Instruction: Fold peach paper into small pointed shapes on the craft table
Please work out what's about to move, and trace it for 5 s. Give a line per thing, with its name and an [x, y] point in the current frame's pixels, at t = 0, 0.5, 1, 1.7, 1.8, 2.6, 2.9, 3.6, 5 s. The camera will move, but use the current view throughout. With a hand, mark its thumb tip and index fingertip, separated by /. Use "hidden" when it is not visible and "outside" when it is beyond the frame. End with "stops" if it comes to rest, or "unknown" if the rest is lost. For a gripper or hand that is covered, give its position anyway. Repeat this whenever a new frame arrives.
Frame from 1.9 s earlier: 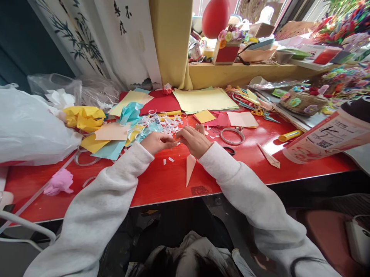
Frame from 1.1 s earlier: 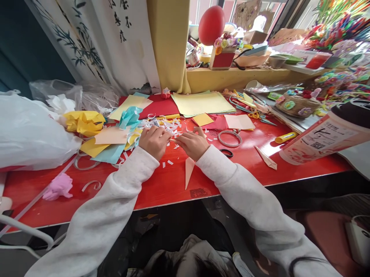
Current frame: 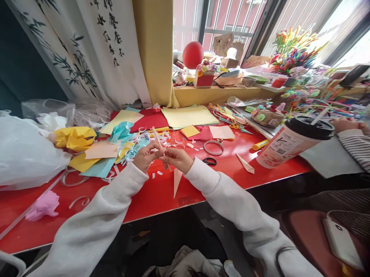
thin peach paper stick: [161, 149] [267, 190] [245, 191] [210, 192] [205, 185] [195, 182] [196, 181] [198, 182] hidden
folded peach paper kite: [177, 178] [178, 180] [178, 179] [181, 167] [183, 169] [180, 177] [180, 173] [179, 175] [176, 173]
left hand: [163, 150]/[163, 152] [170, 174]/[184, 175] [180, 181]/[183, 172] [178, 169]/[181, 163] [178, 169]/[181, 167] [177, 174]/[183, 172] [174, 169]/[181, 169] [178, 170]/[179, 170] [176, 174]/[174, 172]
right hand: [160, 157]/[162, 159] [265, 196]/[258, 186] [245, 202]/[236, 193] [219, 197]/[212, 193] [213, 189]/[207, 185] [200, 184]/[197, 180] [200, 183]/[196, 177] [199, 184]/[195, 180] [177, 178]/[179, 181]

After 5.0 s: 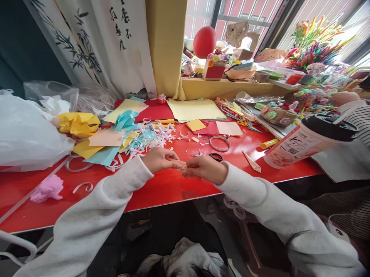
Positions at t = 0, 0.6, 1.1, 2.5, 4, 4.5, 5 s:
thin peach paper stick: hidden [194, 168] [188, 173] [275, 216] [185, 153] [187, 156] [188, 156]
folded peach paper kite: [182, 165] [179, 147] [172, 145] [280, 185] [178, 121] [179, 124] [175, 128]
folded peach paper kite: [253, 163] [253, 163] [253, 163] [260, 168] [172, 136] [172, 134] [167, 131]
left hand: [182, 166]/[179, 165] [171, 138]/[171, 138] [179, 148]/[175, 151] [262, 169]/[254, 162] [156, 122]/[159, 124] [159, 128]/[160, 127] [154, 123]/[156, 122]
right hand: [183, 171]/[184, 174] [180, 153]/[180, 158] [176, 157]/[174, 157] [279, 201]/[271, 195] [179, 137]/[177, 134] [185, 133]/[179, 131] [179, 137]/[180, 128]

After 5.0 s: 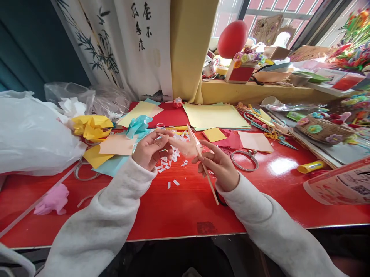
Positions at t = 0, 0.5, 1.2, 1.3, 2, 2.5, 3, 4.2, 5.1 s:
thin peach paper stick: [209, 181] [208, 181] [208, 183] [208, 183] [206, 185] stops
folded peach paper kite: [195, 143] [194, 147] [191, 153] [191, 157] [186, 154] [187, 158] hidden hidden hidden
folded peach paper kite: [185, 147] [180, 131] [181, 141] [181, 147] [178, 141] [179, 148] [183, 159] stops
left hand: [171, 138]/[173, 135] [173, 142]/[176, 130] [172, 140]/[170, 137] [172, 141]/[171, 133] [165, 136]/[163, 134] [175, 146]/[172, 127] [179, 150]/[180, 137] [179, 151]/[179, 138] [170, 136]/[172, 133]
right hand: [200, 156]/[200, 142] [197, 159]/[197, 145] [194, 163]/[189, 156] [193, 163]/[189, 156] [191, 166]/[187, 160] [190, 168]/[186, 161] stops

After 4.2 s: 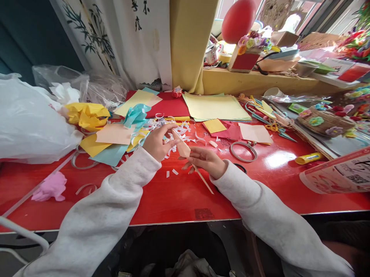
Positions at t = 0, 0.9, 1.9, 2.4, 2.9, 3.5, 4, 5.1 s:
thin peach paper stick: [202, 177] [203, 175] [204, 176] [204, 177] [207, 186] [197, 165] [192, 169] [195, 175]
folded peach paper kite: [182, 147] [182, 146] [181, 148] [181, 150] [182, 151] [175, 133] [171, 140] [178, 139]
left hand: [178, 141]/[178, 127] [169, 124]/[171, 122] [172, 129]/[171, 127] [172, 129]/[170, 128] [174, 128]/[170, 135] [179, 132]/[179, 134] [185, 141]/[180, 141] [185, 144]/[182, 145]
right hand: [187, 159]/[182, 150] [187, 158]/[184, 151] [187, 158]/[182, 154] [187, 158]/[181, 151] [193, 149]/[182, 163] [186, 158]/[182, 161] [183, 165]/[180, 165] [185, 163]/[178, 165]

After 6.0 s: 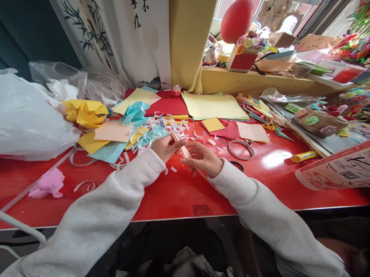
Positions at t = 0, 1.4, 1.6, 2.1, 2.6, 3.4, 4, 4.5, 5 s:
thin peach paper stick: [203, 175] [184, 176] [176, 176] [179, 176] [189, 171] [205, 175] [209, 179] [212, 187] [215, 184]
folded peach paper kite: [183, 149] [193, 137] [194, 139] [194, 138] [198, 132] [189, 141] [188, 146] [187, 153] [189, 153]
left hand: [186, 139]/[180, 147] [188, 153]/[190, 142] [185, 152]/[188, 147] [185, 151]/[190, 147] [190, 146]/[194, 148] [184, 138]/[186, 137] [179, 137]/[179, 138] [179, 143]/[178, 145] [177, 142]/[181, 146]
right hand: [182, 161]/[182, 149] [191, 145]/[186, 141] [189, 152]/[183, 143] [189, 151]/[186, 143] [192, 147]/[190, 139] [189, 149]/[186, 157] [186, 159]/[183, 158] [188, 162]/[181, 162] [186, 160]/[184, 156]

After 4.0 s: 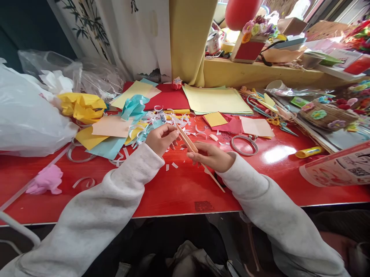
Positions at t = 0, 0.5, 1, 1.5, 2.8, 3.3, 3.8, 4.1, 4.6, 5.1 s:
thin peach paper stick: [212, 175] [215, 184] [218, 181] [215, 198] [222, 203] [217, 177] [214, 184] [210, 183] [202, 167] [199, 162]
folded peach paper kite: [190, 141] [189, 149] [191, 149] [191, 155] [200, 166] [192, 149] [190, 154] [186, 152] [181, 140] [177, 133]
left hand: [180, 131]/[180, 133] [181, 138]/[180, 140] [178, 136]/[183, 141] [183, 136]/[183, 143] [187, 144]/[187, 152] [184, 130]/[180, 135] [188, 135]/[183, 144] [183, 129]/[182, 140] [183, 129]/[179, 136] [191, 140]/[186, 144]
right hand: [187, 154]/[184, 154] [190, 157]/[183, 157] [187, 156]/[185, 151] [188, 156]/[186, 145] [192, 150]/[191, 142] [191, 152]/[190, 153] [187, 155]/[187, 158] [186, 157]/[184, 157] stops

